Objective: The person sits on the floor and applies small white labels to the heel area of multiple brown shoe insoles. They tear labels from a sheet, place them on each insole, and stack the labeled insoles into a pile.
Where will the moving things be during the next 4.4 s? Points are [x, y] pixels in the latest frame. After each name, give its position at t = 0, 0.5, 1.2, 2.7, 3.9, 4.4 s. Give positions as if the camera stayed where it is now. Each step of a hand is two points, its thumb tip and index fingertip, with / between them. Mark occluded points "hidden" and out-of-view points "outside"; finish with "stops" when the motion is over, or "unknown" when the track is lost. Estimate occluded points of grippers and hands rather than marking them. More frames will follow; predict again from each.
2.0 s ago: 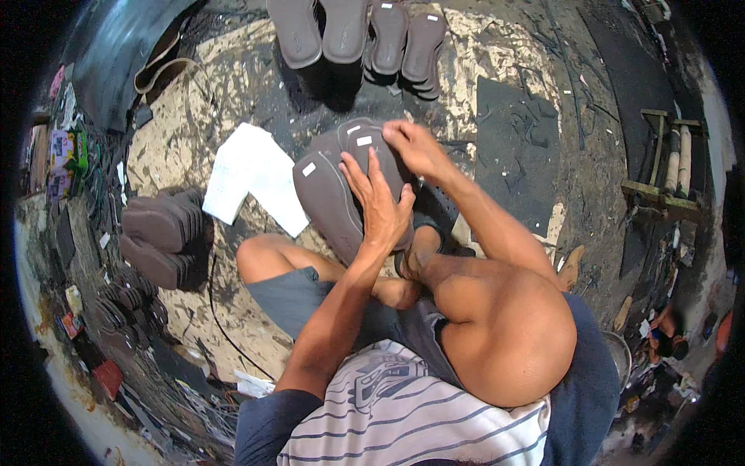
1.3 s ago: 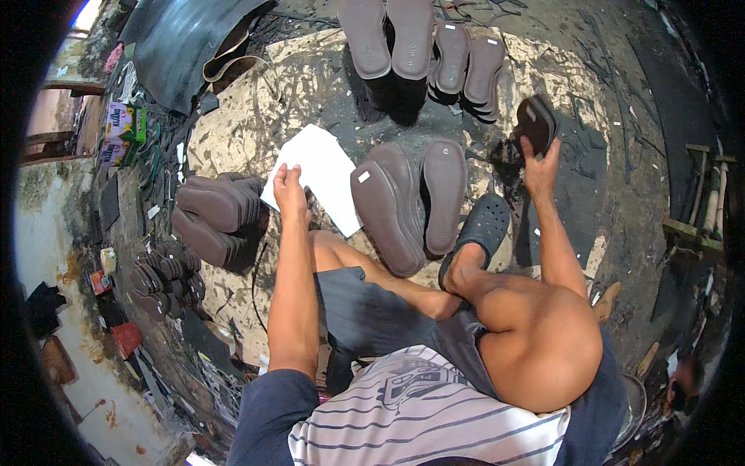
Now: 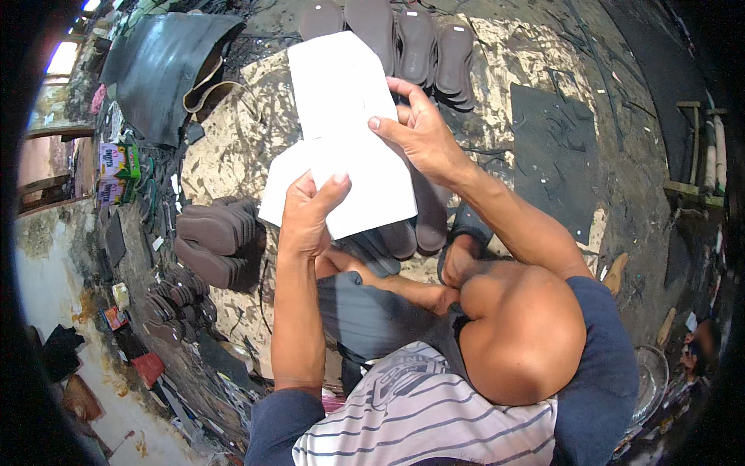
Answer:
creased white label sheet: [349, 130] [366, 188] [248, 156] [250, 98] stops
brown insole: [352, 224] [352, 224] [352, 224] [446, 189] [435, 206] [434, 207]
left hand: [331, 168]/[342, 155] [359, 171]/[367, 172] [246, 174]/[230, 177] [453, 222]/[428, 176] [441, 209]/[426, 175] [441, 209]/[425, 169]
right hand: [375, 116]/[387, 84] [384, 170]/[382, 158] [429, 114]/[442, 81] [456, 145]/[469, 124] [436, 162]/[445, 141] [436, 162]/[447, 141]

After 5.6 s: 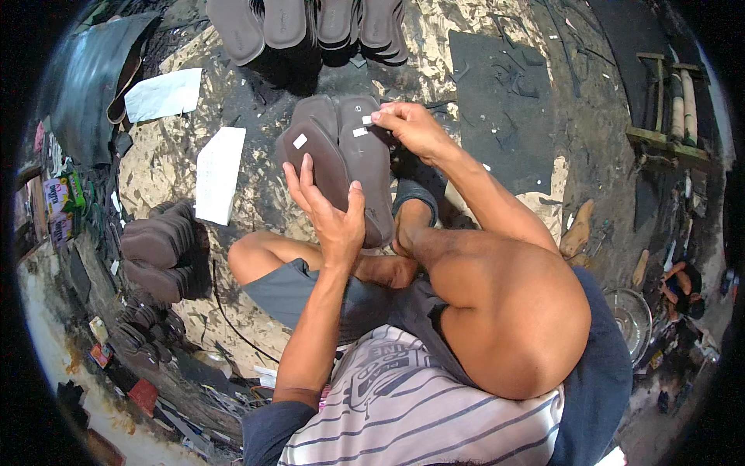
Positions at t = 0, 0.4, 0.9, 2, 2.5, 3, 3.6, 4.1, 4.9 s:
creased white label sheet: [163, 96] [163, 96] [163, 96] [163, 96] [163, 96] [163, 96] [164, 93] [156, 96] [418, 75]
brown insole: [322, 169] [349, 189] hidden [383, 22] [380, 4] stops
brown insole: hidden hidden hidden [312, 143] [313, 177] [316, 157] stops
left hand: [353, 185]/[305, 156] [375, 200]/[333, 172] unknown
right hand: [375, 114]/[375, 121] [364, 130]/[369, 130] [367, 128]/[374, 128] [385, 3]/outside [372, 117]/[392, 92] [388, 121]/[407, 93] [471, 99]/[480, 84] [412, 71]/[404, 60] [416, 97]/[407, 79]

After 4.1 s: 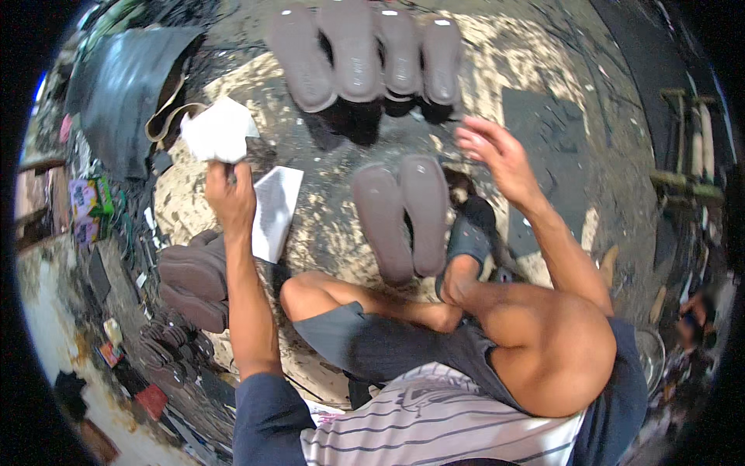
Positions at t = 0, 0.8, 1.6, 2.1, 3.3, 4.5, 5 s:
creased white label sheet: [219, 132] [499, 163] [485, 189] [479, 183] [475, 254] [491, 246] [453, 184]
brown insole: [426, 212] [426, 212] [426, 212] [426, 212] [426, 212] [441, 170] [533, 160]
left hand: [243, 157]/[240, 146] [442, 218]/[420, 183] [428, 188]/[433, 175] [450, 194]/[442, 180] [442, 250]/[445, 241] [442, 233]/[448, 220] [404, 186]/[408, 177]
right hand: [478, 139]/[468, 124] [485, 171]/[476, 150] [463, 194]/[463, 183] [462, 192]/[463, 182] [429, 156]/[439, 131] [446, 146]/[451, 124] [465, 160]/[461, 145]

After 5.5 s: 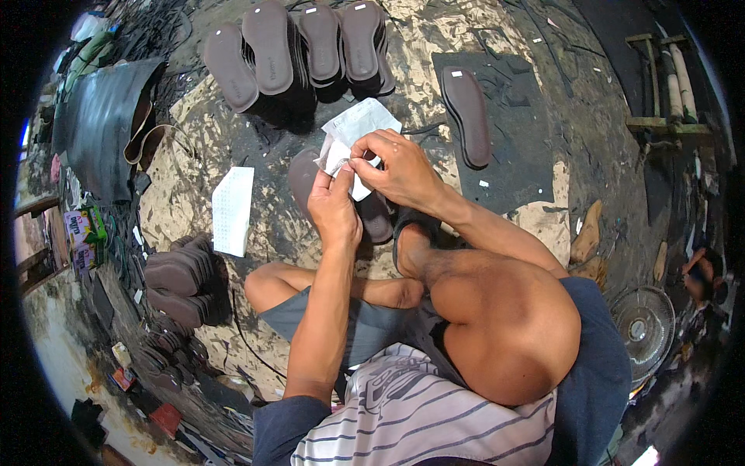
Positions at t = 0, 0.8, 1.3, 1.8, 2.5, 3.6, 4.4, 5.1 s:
creased white label sheet: [356, 137] [343, 149] [219, 205] [232, 207] [243, 200] [274, 156] [218, 195] [226, 207]
brown insole: [376, 217] [376, 217] [376, 217] [376, 217] [363, 199] [466, 109] stops
brown insole: hidden hidden hidden hidden hidden hidden [368, 194] [419, 134]
left hand: [348, 167]/[339, 151] [307, 176]/[310, 166] [196, 236]/[199, 222] [207, 237]/[209, 224] [218, 232]/[221, 221] [270, 176]/[273, 162] [209, 224]/[211, 218] [217, 224]/[220, 214]
right hand: [358, 160]/[362, 153] [361, 150]/[365, 118] [351, 141]/[355, 109] [357, 145]/[363, 142] [354, 179]/[365, 144] [301, 176]/[301, 164] [347, 149]/[359, 152] [420, 96]/[425, 81]

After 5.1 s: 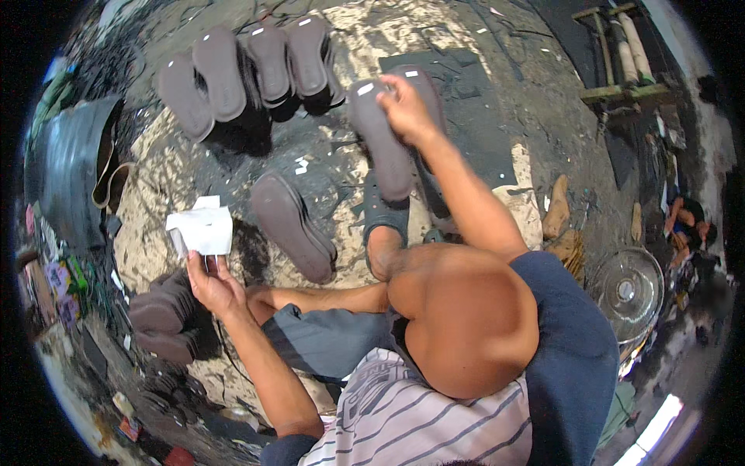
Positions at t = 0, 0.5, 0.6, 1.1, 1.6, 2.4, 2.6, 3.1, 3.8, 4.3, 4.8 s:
creased white label sheet: [200, 231] [246, 181] [240, 174] [213, 198] [211, 211] stops
brown insole: [382, 137] [423, 108] stops
brown insole: [291, 225] [291, 225] [291, 225] [291, 225] [282, 212] [315, 170] stops
left hand: [194, 248]/[196, 238] [235, 197]/[234, 189] [238, 194]/[239, 188] [198, 240]/[201, 230] [322, 231]/[279, 214] [280, 414]/[287, 408] [306, 422]/[307, 425] [305, 408]/[303, 418] [330, 423]/[343, 437] [312, 389]/[300, 404] [331, 350]/[325, 345]
right hand: [380, 101]/[383, 85] [270, 169]/[265, 156] [258, 184]/[256, 173] [273, 152]/[279, 152] [282, 173]/[288, 146] [331, 53]/[325, 37] [314, 29]/[308, 15] [275, 78]/[265, 57] [287, 35]/[278, 26] [291, 78]/[274, 55] [463, 71]/[460, 57]

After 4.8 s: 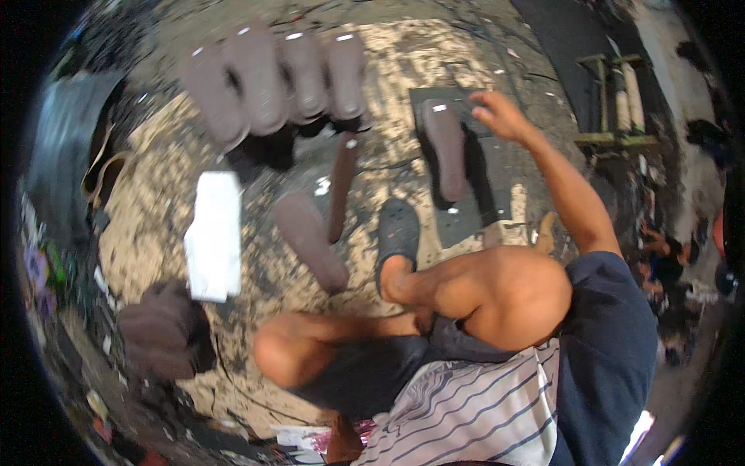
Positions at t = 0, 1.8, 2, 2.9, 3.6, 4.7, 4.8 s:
rectangular white label sheet: hidden [637, 221] [637, 221] [637, 221] [632, 230] [684, 217] [688, 210]
left hand: [324, 365]/[316, 360] [648, 129]/[640, 124] [664, 162]/[656, 157] [678, 242]/[674, 246] [688, 218]/[685, 219] [683, 224]/[676, 225] [692, 218]/[685, 217]
right hand: [481, 115]/[479, 101] [674, 259]/[666, 257] [657, 272]/[650, 274] [650, 242]/[645, 243] [631, 236]/[627, 240] [678, 232]/[678, 223] [683, 228]/[683, 220]

